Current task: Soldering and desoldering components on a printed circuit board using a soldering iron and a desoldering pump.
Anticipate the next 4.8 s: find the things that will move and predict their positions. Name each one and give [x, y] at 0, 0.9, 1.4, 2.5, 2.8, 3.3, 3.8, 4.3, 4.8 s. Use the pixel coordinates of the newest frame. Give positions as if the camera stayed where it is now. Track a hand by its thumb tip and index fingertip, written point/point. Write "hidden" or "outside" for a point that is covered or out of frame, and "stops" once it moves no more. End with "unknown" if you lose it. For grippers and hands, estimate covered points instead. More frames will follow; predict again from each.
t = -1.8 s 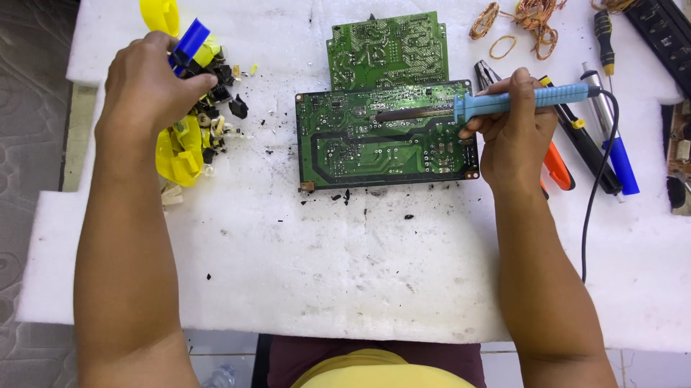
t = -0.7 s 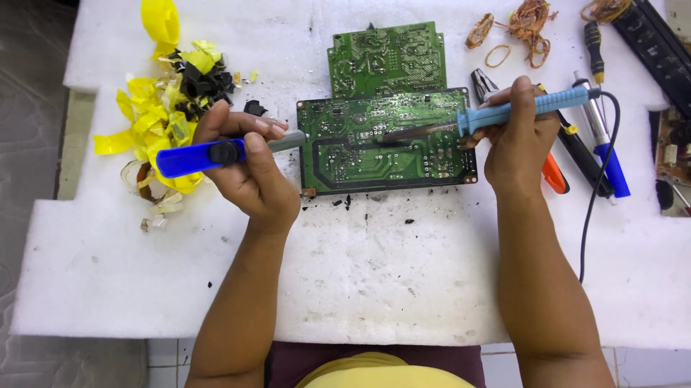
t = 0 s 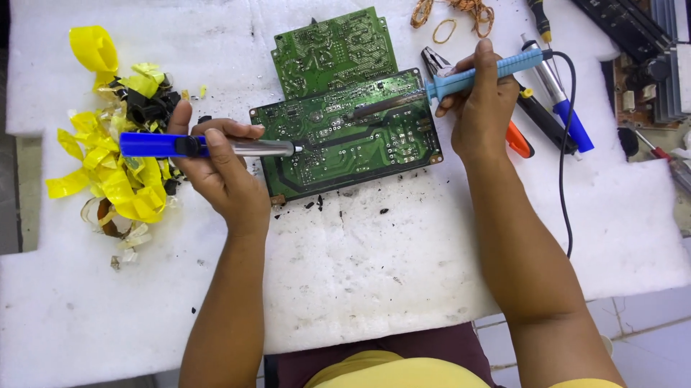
light blue soldering iron: [449, 85] [439, 96] [431, 101] [407, 113] [408, 113] [403, 117] [403, 115] stops
blue and silver desoldering pump: [207, 147] [197, 150] [188, 126] [216, 126] [219, 126] [243, 140] [187, 154] [195, 144] [222, 129]
left hand: [210, 135]/[185, 107] [147, 159]/[204, 125] [178, 118]/[181, 85] [236, 114]/[206, 82] [240, 115]/[210, 83] [271, 133]/[256, 104] [169, 142]/[151, 96] [173, 138]/[175, 109] [248, 117]/[213, 93]
right hand: [485, 43]/[457, 75] [471, 49]/[443, 79] [465, 54]/[437, 83] [435, 70]/[413, 97] [435, 72]/[413, 97] [414, 86]/[410, 100] [418, 82]/[413, 98] stops

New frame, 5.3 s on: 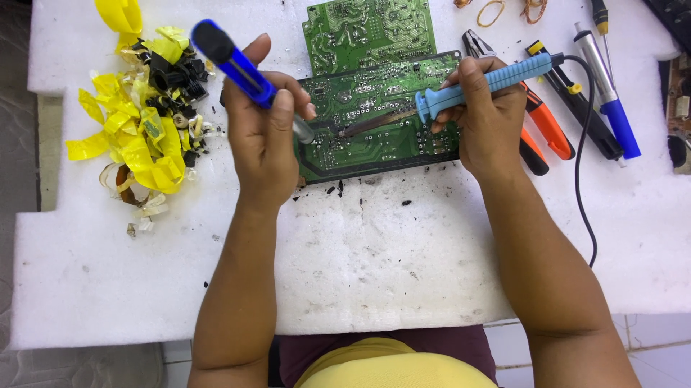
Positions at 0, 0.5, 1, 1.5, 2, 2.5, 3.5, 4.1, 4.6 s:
light blue soldering iron: [444, 99] [443, 99] [443, 99] [441, 100] [440, 101] [440, 99] [446, 93] [460, 90] [460, 90]
blue and silver desoldering pump: [260, 92] [183, 131] [183, 115] [211, 107] [256, 82] [223, 83] [204, 111] [263, 111] [301, 98]
left hand: [285, 93]/[266, 46] [97, 134]/[206, 140] [154, 99]/[158, 61] [189, 98]/[213, 81] [282, 82]/[258, 45] [236, 84]/[217, 35] [192, 102]/[201, 82] [255, 106]/[274, 87] [326, 102]/[315, 68]
right hand: [465, 62]/[454, 81] [466, 62]/[455, 80] [464, 63]/[454, 80] [462, 64]/[450, 82] [452, 70]/[451, 83] [452, 69]/[452, 82] [463, 64]/[460, 78] [479, 54]/[473, 70] [479, 56]/[473, 73]

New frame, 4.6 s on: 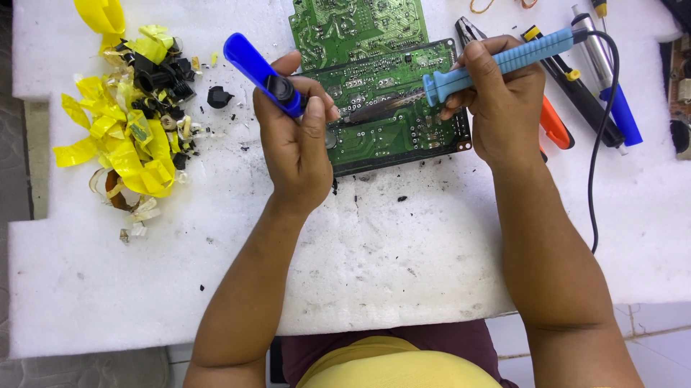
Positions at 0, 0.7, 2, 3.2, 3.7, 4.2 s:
light blue soldering iron: [452, 82] [456, 80] [452, 82] [433, 102] [443, 97] [454, 88]
blue and silver desoldering pump: [287, 97] [218, 133] [270, 108] [219, 120] [246, 121] [287, 118]
left hand: [313, 100]/[300, 65] [144, 133]/[247, 153] [261, 104]/[279, 81] [200, 102]/[187, 63] [230, 108]/[238, 82] [311, 118]/[291, 73]
right hand: [471, 46]/[466, 63] [476, 43]/[471, 59] [471, 45]/[466, 63] [443, 61]/[440, 85] [455, 54]/[452, 79] [473, 45]/[467, 66]

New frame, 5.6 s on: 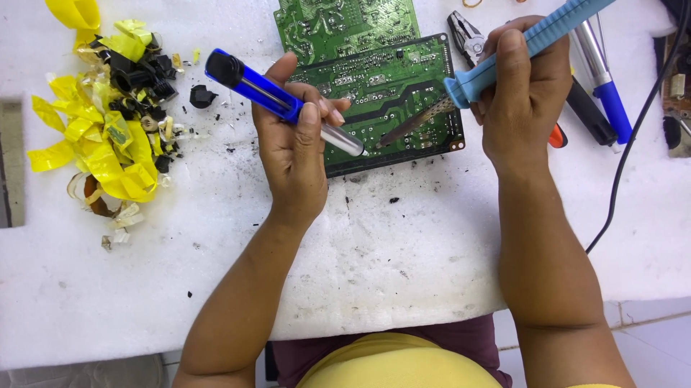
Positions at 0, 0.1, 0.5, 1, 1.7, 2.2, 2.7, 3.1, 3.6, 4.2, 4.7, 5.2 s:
light blue soldering iron: [477, 80] [477, 80] [478, 77] [479, 75] [482, 73] [493, 70] [502, 65] [510, 60] [475, 61] [480, 63] [470, 70] [468, 71]
blue and silver desoldering pump: [289, 108] [293, 107] [310, 112] [227, 148] [263, 117] [299, 109] [316, 115] [207, 138] [201, 131] [233, 107] [262, 105] [201, 118]
left hand: [310, 106]/[292, 62] [315, 108]/[297, 64] [334, 116]/[323, 72] [144, 161]/[258, 173] [247, 111]/[260, 80] [305, 110]/[300, 73] [344, 117]/[329, 74] [146, 120]/[225, 129] [169, 124]/[182, 99] [236, 111]/[217, 73] [284, 102]/[251, 58] [118, 160]/[234, 137]
right hand: [512, 33]/[499, 44] [508, 34]/[497, 45] [510, 30]/[496, 45] [510, 29]/[499, 41] [510, 26]/[497, 43] [527, 20]/[511, 39] [539, 16]/[520, 38] [549, 13]/[534, 28] [504, 26]/[491, 38] [512, 27]/[501, 37] [496, 34]/[490, 42] [493, 37]/[483, 51]

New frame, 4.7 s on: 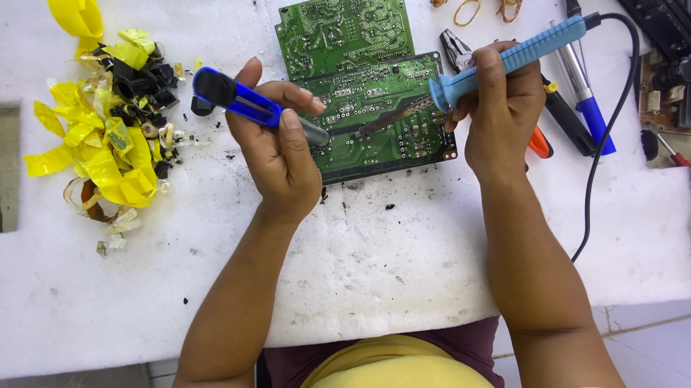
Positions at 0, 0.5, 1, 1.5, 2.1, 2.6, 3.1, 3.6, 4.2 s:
light blue soldering iron: [463, 84] [462, 85] [489, 54] [432, 49] [432, 56] [429, 56] [422, 61] [420, 64] [416, 68]
blue and silver desoldering pump: [267, 113] [210, 125] [183, 84] [226, 71] [252, 64] [289, 42] [227, 76] [236, 73] [244, 67]
left hand: [288, 111]/[258, 68] [129, 163]/[241, 143] [152, 68]/[166, 30] [205, 65]/[225, 40] [241, 58]/[258, 35] [316, 51]/[305, 10] [231, 49]/[244, 66] [196, 36]/[252, 62] [232, 61]/[234, 24]
right hand: [488, 52]/[482, 59] [484, 55]/[475, 68] [524, 18]/[513, 31] [442, 8]/[442, 13] [444, 20]/[444, 21] [434, 26]/[434, 26] [428, 36]/[428, 37] [425, 37]/[426, 35] [412, 44]/[414, 50]

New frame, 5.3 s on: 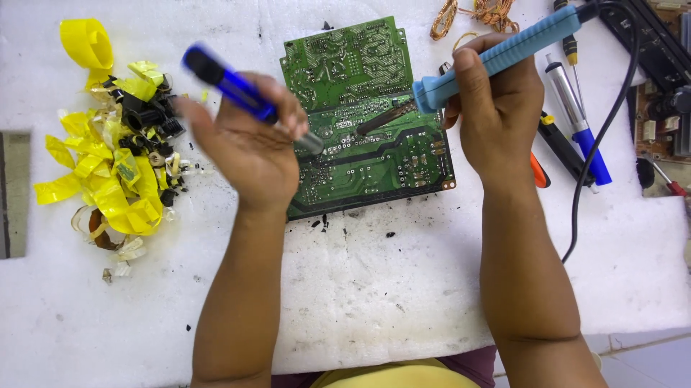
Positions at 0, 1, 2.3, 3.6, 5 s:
light blue soldering iron: [449, 83] [439, 94] [459, 85] [447, 91] [434, 101]
blue and silver desoldering pump: [261, 108] [255, 108] [237, 118] [287, 94] [254, 113]
left hand: [187, 108]/[276, 104] [245, 100]/[253, 74] [197, 87]/[252, 112] [312, 91]/[297, 56] [237, 100]/[234, 68]
right hand: [461, 54]/[463, 57] [447, 68]/[447, 70] [471, 57]/[475, 59] [456, 62]/[460, 67] [438, 77]/[443, 75]

